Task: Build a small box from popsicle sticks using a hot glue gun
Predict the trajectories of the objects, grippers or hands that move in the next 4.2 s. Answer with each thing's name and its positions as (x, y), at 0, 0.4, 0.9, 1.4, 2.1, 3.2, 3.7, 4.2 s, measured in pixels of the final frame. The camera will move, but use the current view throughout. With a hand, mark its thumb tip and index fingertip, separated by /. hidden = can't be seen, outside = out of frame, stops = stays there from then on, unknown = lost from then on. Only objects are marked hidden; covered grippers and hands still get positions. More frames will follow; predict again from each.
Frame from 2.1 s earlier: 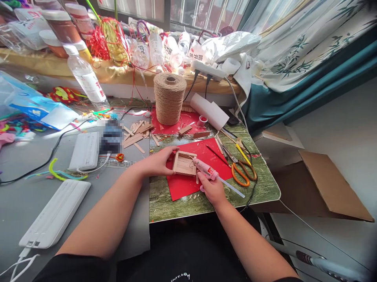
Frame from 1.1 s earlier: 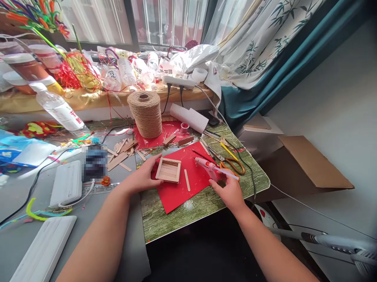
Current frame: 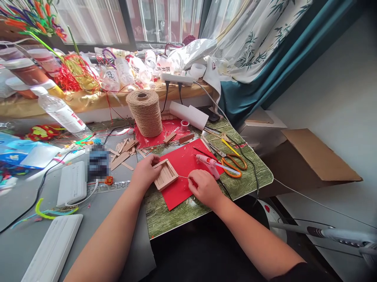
pink and white hot glue gun: (209, 162) (209, 162) (209, 162) (209, 162) (199, 166) (195, 166) stops
wooden popsicle stick: (184, 177) (171, 172) (172, 179) (177, 174) stops
left hand: (163, 164)/(161, 161) (161, 166)/(162, 158) (170, 197)/(178, 170) (180, 187)/(178, 160) (175, 186)/(178, 162) stops
right hand: (191, 180)/(189, 182) (177, 184)/(170, 183) (195, 189)/(189, 186) (206, 170)/(210, 161) (193, 172)/(188, 165) (187, 171)/(182, 165) (188, 171)/(183, 165) (188, 174)/(185, 167)

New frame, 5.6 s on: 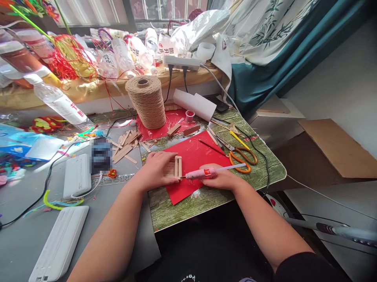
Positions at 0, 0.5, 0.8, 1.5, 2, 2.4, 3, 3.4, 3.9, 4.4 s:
pink and white hot glue gun: (202, 173) (202, 172) (205, 171) (203, 175) (203, 174) (202, 172) (205, 168) (207, 166) (209, 165) (214, 154)
right hand: (203, 182)/(191, 178) (203, 182)/(192, 178) (202, 182)/(192, 175) (203, 184)/(194, 181) (204, 183)/(191, 180) (201, 181)/(200, 180) (202, 178)/(193, 170) (203, 177)/(193, 168) (203, 174)/(195, 167) (210, 160)/(213, 156)

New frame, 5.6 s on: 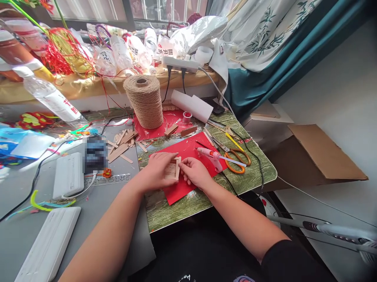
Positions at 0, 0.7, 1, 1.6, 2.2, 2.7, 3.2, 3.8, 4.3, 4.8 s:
left hand: (176, 180)/(180, 156) (176, 180)/(179, 156) (176, 179)/(180, 156) (174, 179)/(180, 156) (175, 180)/(179, 156) (175, 180)/(179, 156) (175, 179)/(180, 156) (176, 179)/(180, 157) (177, 181)/(182, 157) (155, 149)/(154, 152)
right hand: (177, 163)/(181, 167) (177, 164)/(180, 160) (177, 164)/(176, 158) (176, 165)/(175, 158) (178, 165)/(176, 156) (177, 165)/(177, 160) (178, 165)/(177, 158) (178, 167)/(176, 159) (180, 166)/(178, 157) (179, 166)/(184, 173)

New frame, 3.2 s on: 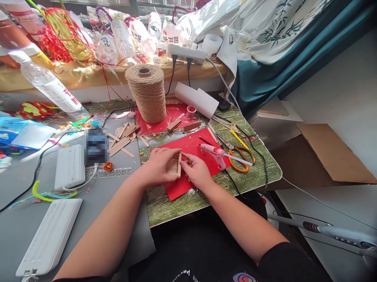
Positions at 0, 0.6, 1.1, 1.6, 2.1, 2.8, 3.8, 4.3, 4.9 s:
popsicle stick box: (174, 166) (174, 166) (174, 167) (168, 165) (167, 164) (167, 166) (172, 155) (172, 153) (169, 148)
left hand: (177, 175)/(182, 152) (178, 175)/(183, 153) (179, 177)/(184, 153) (157, 144)/(156, 147) (165, 152)/(168, 152) (162, 150)/(167, 150) (160, 158)/(160, 146) (161, 161)/(161, 149) (156, 148)/(155, 140)
right hand: (180, 161)/(180, 153) (180, 163)/(179, 155) (182, 162)/(181, 153) (182, 162)/(186, 169) (174, 172)/(178, 152) (173, 174)/(179, 153) (182, 157)/(180, 145) (184, 158)/(182, 147) (180, 156)/(180, 147)

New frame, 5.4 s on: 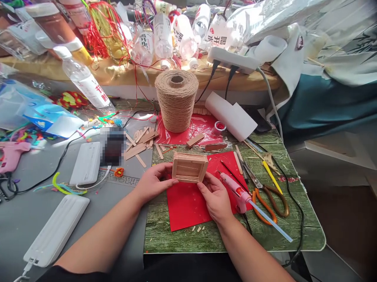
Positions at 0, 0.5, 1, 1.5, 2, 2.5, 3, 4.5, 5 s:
popsicle stick box: (189, 168) (189, 166) (190, 164) (189, 179) (188, 192) (188, 193) (187, 198) (189, 195) (189, 195)
wooden popsicle stick: hidden hidden hidden hidden hidden hidden hidden (126, 149) (138, 150)
left hand: (178, 181)/(180, 168) (178, 180)/(181, 166) (175, 181)/(178, 164) (174, 184)/(179, 168) (177, 215)/(182, 178) (177, 216)/(183, 180) (136, 155)/(134, 152) (128, 151)/(125, 150) (140, 160)/(139, 162)
right hand: (199, 183)/(200, 170) (199, 182)/(201, 169) (204, 180)/(204, 166) (209, 179)/(205, 170) (202, 187)/(198, 177) (188, 216)/(196, 180) (189, 219)/(197, 185) (246, 220)/(261, 207) (238, 207)/(237, 192)

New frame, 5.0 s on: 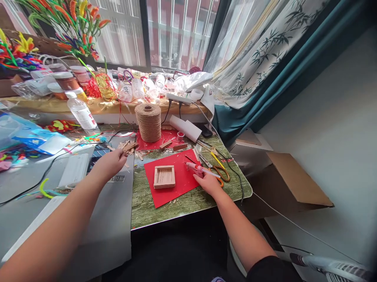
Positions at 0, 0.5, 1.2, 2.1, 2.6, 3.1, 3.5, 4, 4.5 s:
wooden popsicle stick: (125, 150) (168, 171) (170, 165) (144, 160) (152, 164) (157, 166) stops
left hand: (127, 157)/(126, 160) (172, 183)/(173, 169) (175, 181)/(175, 167) (144, 152)/(148, 156) (154, 157)/(153, 158) (158, 162)/(158, 162) stops
right hand: (196, 174)/(195, 167) (189, 171)/(190, 171) (189, 172)/(189, 174) (188, 173)/(187, 174) (184, 174)/(183, 171) (182, 173)/(180, 168) stops

